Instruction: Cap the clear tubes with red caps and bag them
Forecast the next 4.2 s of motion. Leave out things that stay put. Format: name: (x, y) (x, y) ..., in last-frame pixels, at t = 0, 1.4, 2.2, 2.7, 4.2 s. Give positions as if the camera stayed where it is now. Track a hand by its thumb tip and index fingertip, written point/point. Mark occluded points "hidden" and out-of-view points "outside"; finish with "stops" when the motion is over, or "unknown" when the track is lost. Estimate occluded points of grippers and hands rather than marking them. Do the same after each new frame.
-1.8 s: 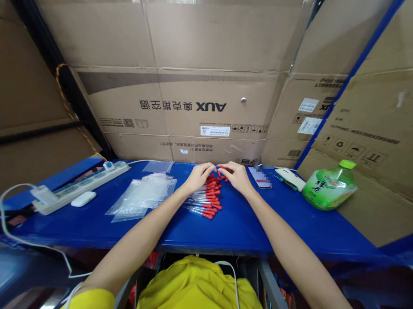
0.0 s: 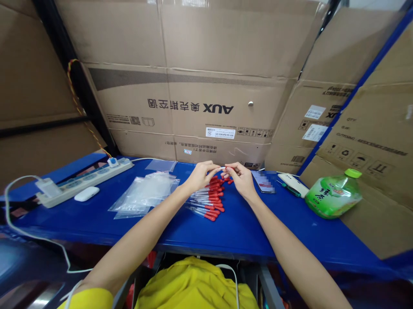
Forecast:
left hand: (221, 170)/(223, 173) (202, 151)/(214, 164) (199, 153)/(205, 166) (200, 154)/(206, 167) (200, 157)/(200, 170)

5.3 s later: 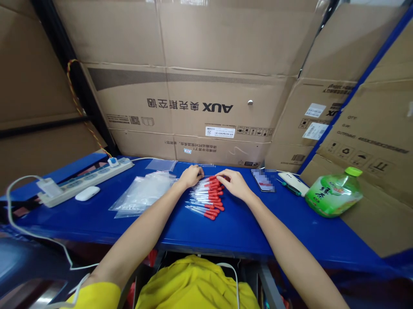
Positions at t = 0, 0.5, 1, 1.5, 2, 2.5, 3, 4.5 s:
red cap: hidden (228, 179) (224, 178) (225, 179) (222, 169) (219, 169) (222, 168) (222, 166)
left hand: (202, 176)/(203, 177) (207, 165)/(206, 165) (203, 153)/(203, 159) (185, 153)/(192, 160) (192, 152)/(194, 162) (199, 153)/(198, 166) (204, 154)/(201, 166) (195, 151)/(195, 163)
right hand: (219, 177)/(215, 177) (229, 182)/(230, 175) (226, 183)/(219, 178) (225, 183)/(223, 181) (221, 172)/(222, 168) (217, 172)/(220, 171) (222, 169)/(224, 170) (219, 170)/(220, 168)

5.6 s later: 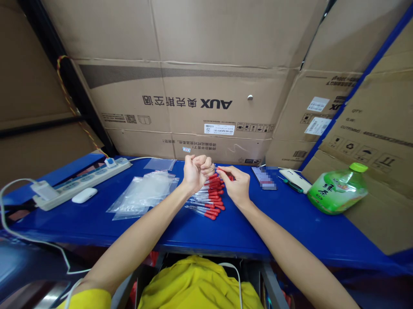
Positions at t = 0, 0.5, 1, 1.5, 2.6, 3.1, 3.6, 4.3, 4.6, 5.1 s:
left hand: (197, 154)/(195, 166) (198, 154)/(195, 166) (199, 156)/(198, 167) (194, 149)/(198, 161) (196, 155)/(194, 166) (197, 156)/(195, 167) (197, 156)/(195, 167) (192, 150)/(195, 164) (193, 150)/(195, 162) (190, 148)/(193, 163)

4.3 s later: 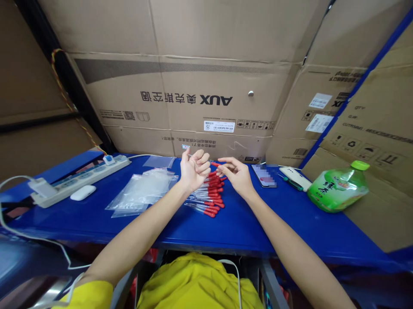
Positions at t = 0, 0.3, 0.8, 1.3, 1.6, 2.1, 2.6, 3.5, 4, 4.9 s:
clear tube: (209, 162) (209, 161) (209, 162) (209, 165) (209, 164) (207, 162) (209, 165) (209, 165) (210, 162) (202, 177)
red cap: (216, 164) (218, 163) (217, 163) (218, 166) (217, 164) (214, 164) (215, 166) (216, 167) (217, 164) (213, 174)
left hand: (192, 148)/(194, 161) (193, 147)/(194, 160) (189, 145)/(192, 161) (196, 152)/(193, 164) (193, 149)/(192, 163) (190, 148)/(192, 159) (193, 151)/(194, 162) (194, 152)/(195, 163) (194, 146)/(199, 157) (208, 165)/(207, 166)
right hand: (218, 167)/(218, 163) (217, 168)/(219, 162) (215, 169)/(216, 164) (217, 168)/(218, 168) (216, 169)/(216, 165) (216, 168)/(215, 164) (216, 168)/(216, 168) (215, 169)/(216, 169) (216, 168)/(216, 166) (232, 169)/(228, 164)

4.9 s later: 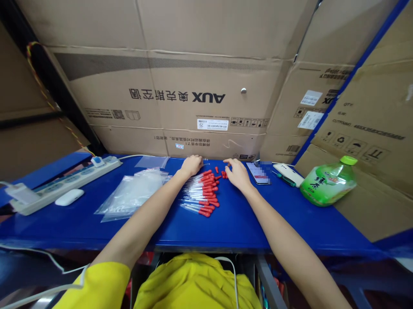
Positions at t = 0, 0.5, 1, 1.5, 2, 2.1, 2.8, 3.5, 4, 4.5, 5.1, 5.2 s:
red cap: (224, 173) (223, 172) (226, 169) (224, 168) (216, 162) (216, 162) (216, 162) (216, 163) (221, 161) (212, 160) stops
left hand: (202, 165)/(202, 165) (203, 159)/(201, 160) (200, 151)/(200, 153) (202, 151)/(204, 154) (188, 148)/(195, 156) (189, 149)/(195, 157) (195, 145)/(197, 159) (200, 147)/(199, 159) (194, 147)/(204, 156) (185, 143)/(188, 155) (186, 144)/(190, 158) (186, 145)/(190, 158)
right hand: (227, 167)/(222, 163) (224, 175)/(221, 171) (224, 173)/(226, 169) (224, 172)/(224, 168) (215, 167)/(214, 163) (215, 167)/(213, 163) (213, 165)/(214, 164) (214, 166)/(214, 165) (219, 162)/(217, 162) (216, 162)/(212, 162) stops

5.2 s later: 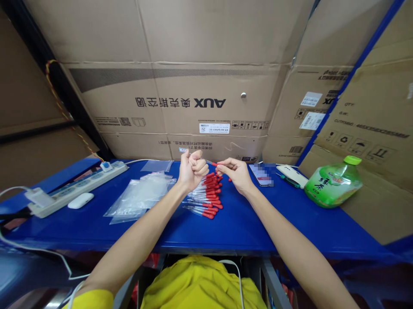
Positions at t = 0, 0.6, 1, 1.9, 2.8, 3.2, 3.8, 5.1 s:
clear tube: (206, 161) (207, 163) (207, 163) (208, 164) (210, 161) (210, 162) (199, 174) hidden
red cap: (214, 164) (214, 164) (214, 165) (216, 165) (222, 162) (221, 164) (212, 173) (210, 174)
left hand: (190, 148)/(194, 161) (191, 150)/(195, 162) (191, 150)/(195, 162) (194, 153)/(197, 164) (207, 154)/(206, 158) (207, 157)/(206, 160) (193, 158)/(197, 159) (204, 165)/(204, 166)
right hand: (217, 167)/(217, 165) (216, 167)/(218, 167) (215, 166)/(217, 167) (214, 168)/(215, 168) (219, 166)/(219, 163) (220, 167)/(218, 165) (213, 172)/(211, 173) (232, 180)/(227, 176)

